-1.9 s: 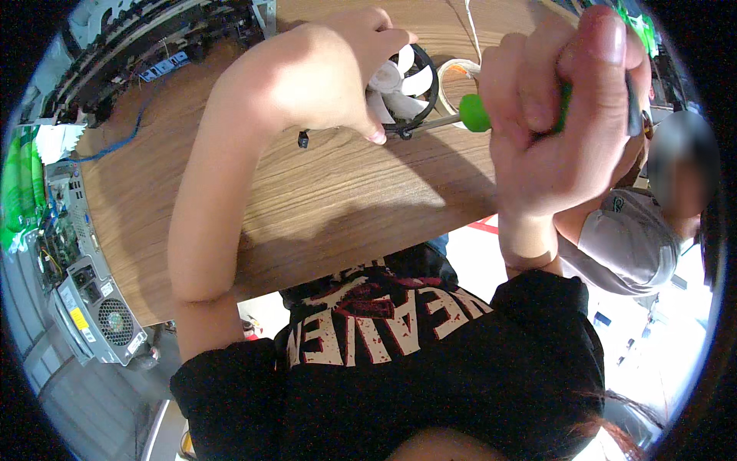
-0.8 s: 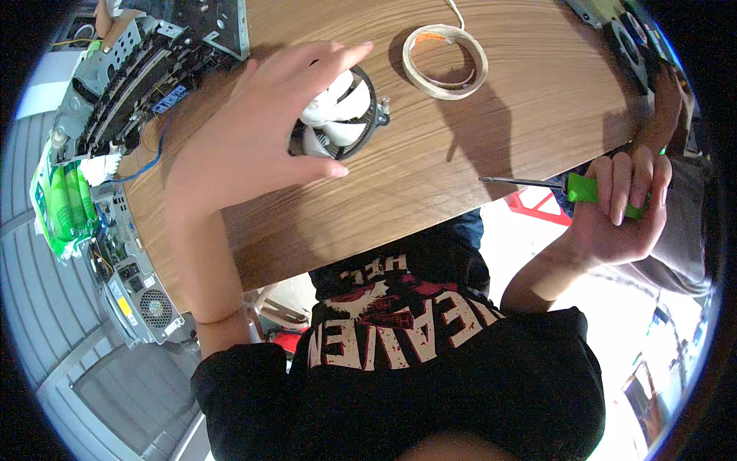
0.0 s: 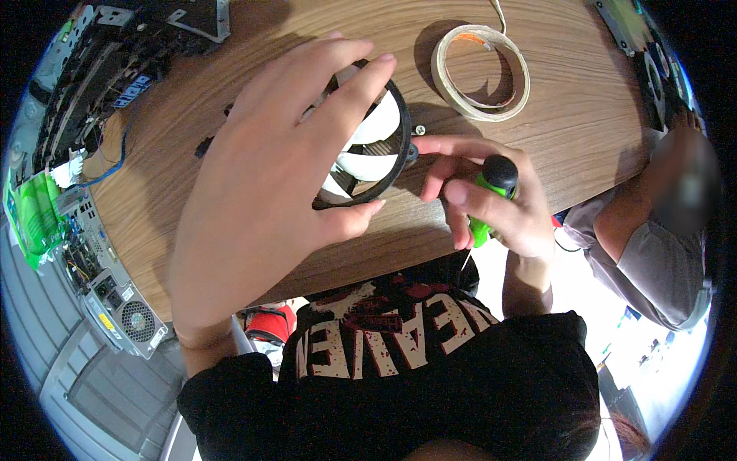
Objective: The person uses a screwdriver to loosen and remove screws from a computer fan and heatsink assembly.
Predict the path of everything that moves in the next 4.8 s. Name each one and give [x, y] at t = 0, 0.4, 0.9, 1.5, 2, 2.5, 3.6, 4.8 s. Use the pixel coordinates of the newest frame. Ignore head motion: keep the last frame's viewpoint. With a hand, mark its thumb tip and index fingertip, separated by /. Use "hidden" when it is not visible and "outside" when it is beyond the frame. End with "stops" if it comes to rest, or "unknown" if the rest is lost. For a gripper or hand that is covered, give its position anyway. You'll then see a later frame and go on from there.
green-handled screwdriver: [484, 217] [474, 209] [479, 215] [535, 198] [497, 183] [483, 143] [508, 107] [518, 135]
white-bladed fan and heatsink assembly: [340, 136] [344, 140] [335, 130] [323, 115] [324, 100] [375, 60] [341, 15] [367, 102]
left hand: [344, 192]/[395, 65] [339, 197]/[397, 76] [339, 196]/[384, 58] [332, 195]/[198, 150] [335, 171]/[301, 183] [364, 75]/[307, 69] [307, 19]/[249, 31] [350, 179]/[322, 188]
right hand: [445, 194]/[415, 144] [447, 215]/[409, 139] [457, 193]/[448, 126] [574, 176]/[538, 124] [494, 207]/[485, 132] [475, 174]/[479, 109] [501, 119]/[455, 138] [476, 143]/[478, 137]

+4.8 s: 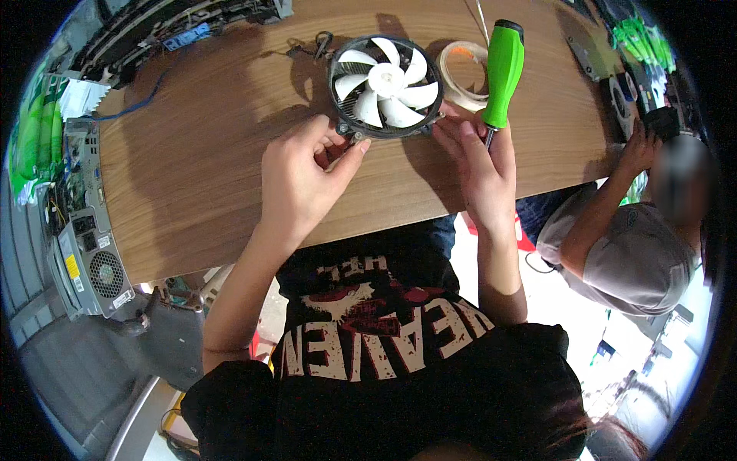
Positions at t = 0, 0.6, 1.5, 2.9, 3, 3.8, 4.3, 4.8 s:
green-handled screwdriver: [496, 113] [489, 131] [560, 146] [467, 149] [466, 145] [424, 129] [466, 101] [596, 74]
white-bladed fan and heatsink assembly: [385, 86] [378, 94] [371, 116] [332, 73] [329, 75] [328, 81] [323, 78] [335, 60]
left hand: [363, 142]/[337, 148] [356, 159]/[313, 108] [344, 168]/[309, 89] [326, 123]/[326, 24] [330, 111]/[360, 19] [353, 105]/[301, 56] [342, 110]/[296, 87] [333, 126]/[283, 109]
right hand: [465, 119]/[467, 115] [456, 137]/[463, 135] [583, 174]/[543, 124] [465, 158]/[443, 143] [465, 158]/[444, 132] [415, 147]/[421, 106] [471, 118]/[469, 116] [586, 94]/[557, 56]

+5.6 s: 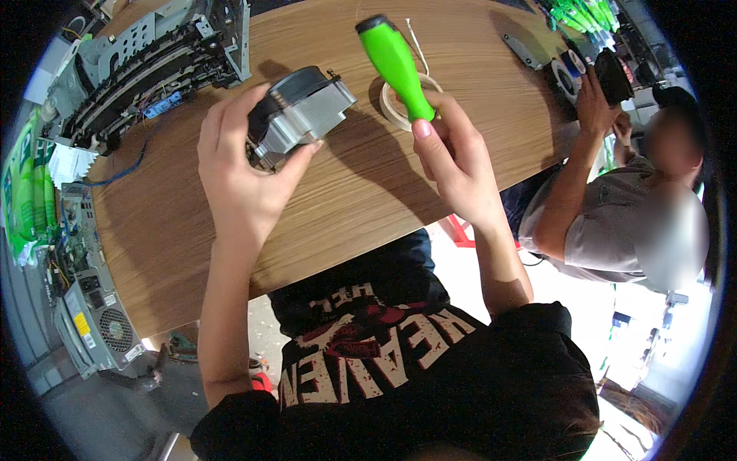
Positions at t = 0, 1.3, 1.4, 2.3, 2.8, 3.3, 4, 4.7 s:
green-handled screwdriver: [418, 107] [411, 122] [414, 120] [366, 126] [384, 119] [453, 136] [495, 74] [403, 63]
white-bladed fan and heatsink assembly: [297, 113] [293, 118] [294, 119] [287, 127] [290, 120] [284, 122] [260, 127] [234, 125]
left hand: [304, 144]/[266, 89] [318, 154]/[247, 72] [318, 153]/[244, 72] [280, 157]/[216, 136] [260, 145]/[261, 180] [250, 155]/[256, 189] [231, 153]/[248, 190] [199, 155]/[219, 193]
right hand: [409, 131]/[408, 109] [397, 141]/[398, 108] [398, 137]/[397, 98] [358, 143]/[353, 116] [395, 146]/[393, 110] [409, 142]/[408, 98] [423, 115]/[402, 114] [432, 74]/[392, 93]

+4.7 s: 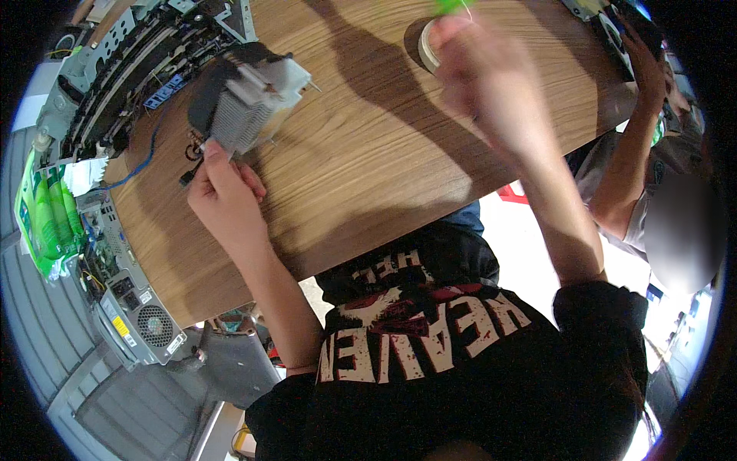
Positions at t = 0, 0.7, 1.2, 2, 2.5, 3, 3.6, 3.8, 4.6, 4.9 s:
green-handled screwdriver: [450, 6] [554, 61] [473, 116] [503, 124] [532, 129] [597, 69] [559, 23] [625, 58] [642, 220] [633, 229]
white-bladed fan and heatsink assembly: [246, 97] [232, 101] [337, 153] [348, 159] [350, 158] [349, 152] stops
small silver screw: hidden hidden hidden hidden [435, 191] [499, 62] [484, 63] [492, 42] [504, 232] [474, 224]
left hand: [210, 139]/[240, 176] [202, 146]/[237, 175] [292, 198]/[275, 188] [416, 222]/[338, 96] [398, 206]/[345, 104] [252, 240]/[214, 180] [256, 189]/[224, 161] [240, 183]/[186, 157] [493, 261]/[486, 219] [443, 228]/[479, 208]
right hand: [490, 21]/[441, 43] [529, 84]/[502, 113] [485, 137]/[433, 123] [506, 150]/[472, 168] [507, 165]/[497, 160] [549, 42]/[567, 46] [519, 10]/[527, 15] [583, 17]/[586, 21] [645, 189]/[621, 189] [629, 195]/[614, 200]

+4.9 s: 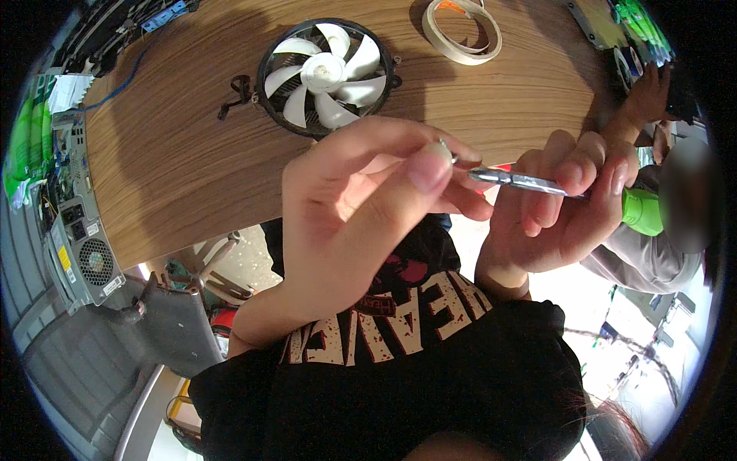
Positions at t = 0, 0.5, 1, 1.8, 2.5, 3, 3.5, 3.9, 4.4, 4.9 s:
green-handled screwdriver: [630, 206] [616, 213] [579, 249] [595, 255] [596, 219] [598, 231] [599, 165] [597, 94] [590, 73] [563, 65]
small silver screw: [451, 157] [457, 123] [445, 104] [501, 124] [447, 144] [456, 152] [436, 109] [424, 82] [414, 80] [402, 83]
left hand: [413, 144]/[457, 149] [406, 116]/[466, 111] [404, 103]/[453, 95] [398, 106]/[450, 152] [419, 129]/[429, 127] [416, 134]/[425, 129] [179, 171]/[149, 158] [168, 177]/[162, 173] [146, 184]/[144, 176] [149, 185]/[147, 176]
right hand: [626, 170]/[610, 170] [617, 177]/[603, 176] [576, 234]/[576, 212] [593, 231]/[585, 223] [576, 195]/[575, 199] [582, 200]/[584, 210] [568, 94]/[553, 118] [537, 16]/[540, 73] [532, 17]/[549, 24] [490, 10]/[520, 39]

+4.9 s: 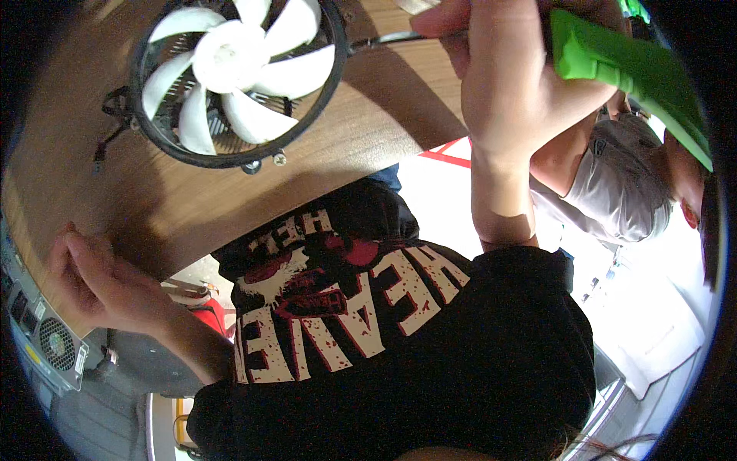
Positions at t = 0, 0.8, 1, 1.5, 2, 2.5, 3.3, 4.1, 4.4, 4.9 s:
green-handled screwdriver: [582, 48] outside outside outside hidden hidden hidden [605, 1] hidden [627, 98]
white-bladed fan and heatsink assembly: [234, 65] [234, 65] [234, 65] [234, 65] [234, 65] [234, 65] [250, 20] [237, 50] [242, 26] [220, 44]
right hand: outside/[524, 2] outside outside unknown

